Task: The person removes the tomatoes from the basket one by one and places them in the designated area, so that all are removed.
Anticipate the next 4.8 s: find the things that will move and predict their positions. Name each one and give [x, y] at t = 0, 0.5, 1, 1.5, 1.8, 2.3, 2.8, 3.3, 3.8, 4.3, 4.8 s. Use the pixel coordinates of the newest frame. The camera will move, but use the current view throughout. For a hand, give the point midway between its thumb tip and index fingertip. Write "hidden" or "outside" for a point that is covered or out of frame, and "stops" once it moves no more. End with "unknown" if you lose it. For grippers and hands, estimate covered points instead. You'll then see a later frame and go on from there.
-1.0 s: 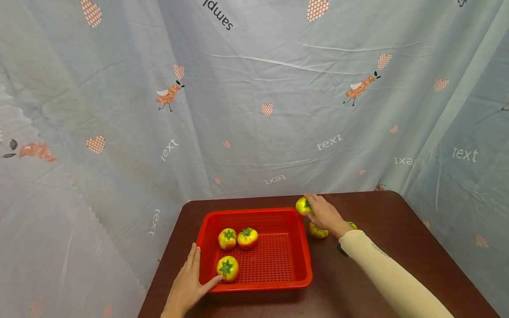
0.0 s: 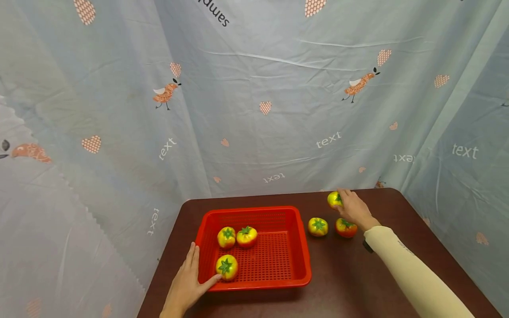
yellow-red tomato: [336, 200] [347, 198] [363, 206] [373, 213] [375, 217] [377, 221] stops
right hand: [325, 197] [335, 196] [351, 203] [361, 211] [364, 215] [365, 219] stops

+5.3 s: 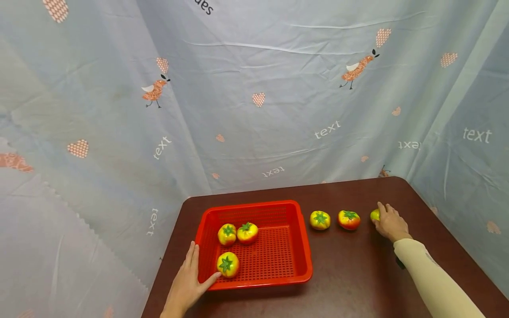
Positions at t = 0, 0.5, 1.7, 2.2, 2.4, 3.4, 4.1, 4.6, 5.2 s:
right hand: [365, 213] [362, 210] [333, 200] [301, 190] [288, 191] [258, 206] [233, 229] [219, 252] [215, 263]

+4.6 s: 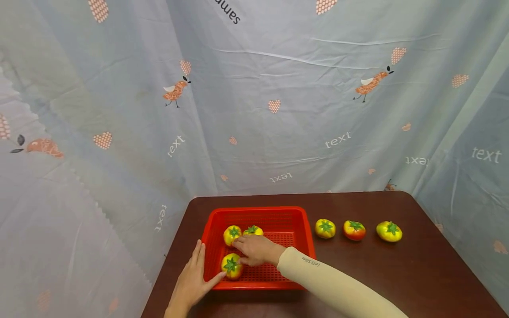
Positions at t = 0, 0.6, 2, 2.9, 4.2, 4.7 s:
yellow-red tomato: [232, 266] [232, 266] [230, 266] [232, 263] [253, 233] [261, 227]
right hand: [225, 252] [221, 263] [221, 264] [221, 260] [241, 229] [249, 225]

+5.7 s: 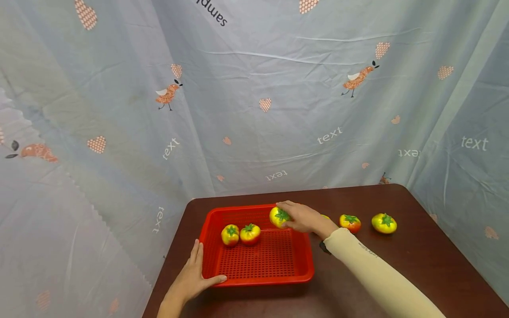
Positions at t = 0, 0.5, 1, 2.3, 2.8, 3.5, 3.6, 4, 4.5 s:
yellow-red tomato: [280, 216] [299, 214] [315, 222] [324, 253] [324, 252] [322, 249] stops
right hand: [267, 214] [287, 212] [303, 219] [308, 248] [312, 247] stops

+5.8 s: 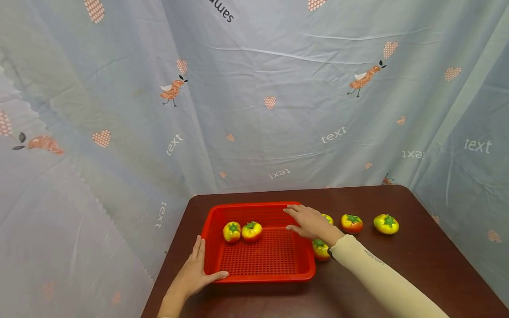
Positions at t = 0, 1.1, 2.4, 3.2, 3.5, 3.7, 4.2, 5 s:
right hand: [274, 218] [240, 227] [247, 229] [240, 231] [239, 230] [239, 230] [240, 230] [241, 223]

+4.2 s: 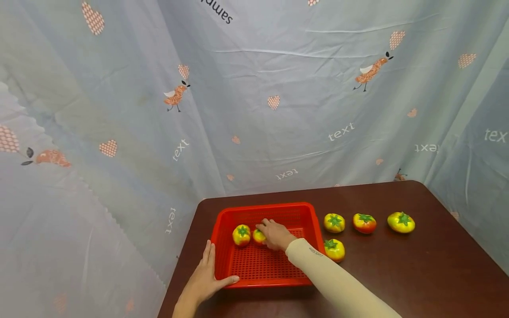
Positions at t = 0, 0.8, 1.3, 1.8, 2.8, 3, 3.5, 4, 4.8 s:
yellow-red tomato: [262, 235] [261, 228] [264, 219] [270, 213] [289, 210] [295, 208] [314, 207] [331, 203] [351, 225]
right hand: [248, 233] [249, 226] [252, 218] [257, 212] [275, 208] [281, 207] [300, 206] [318, 202] [337, 224]

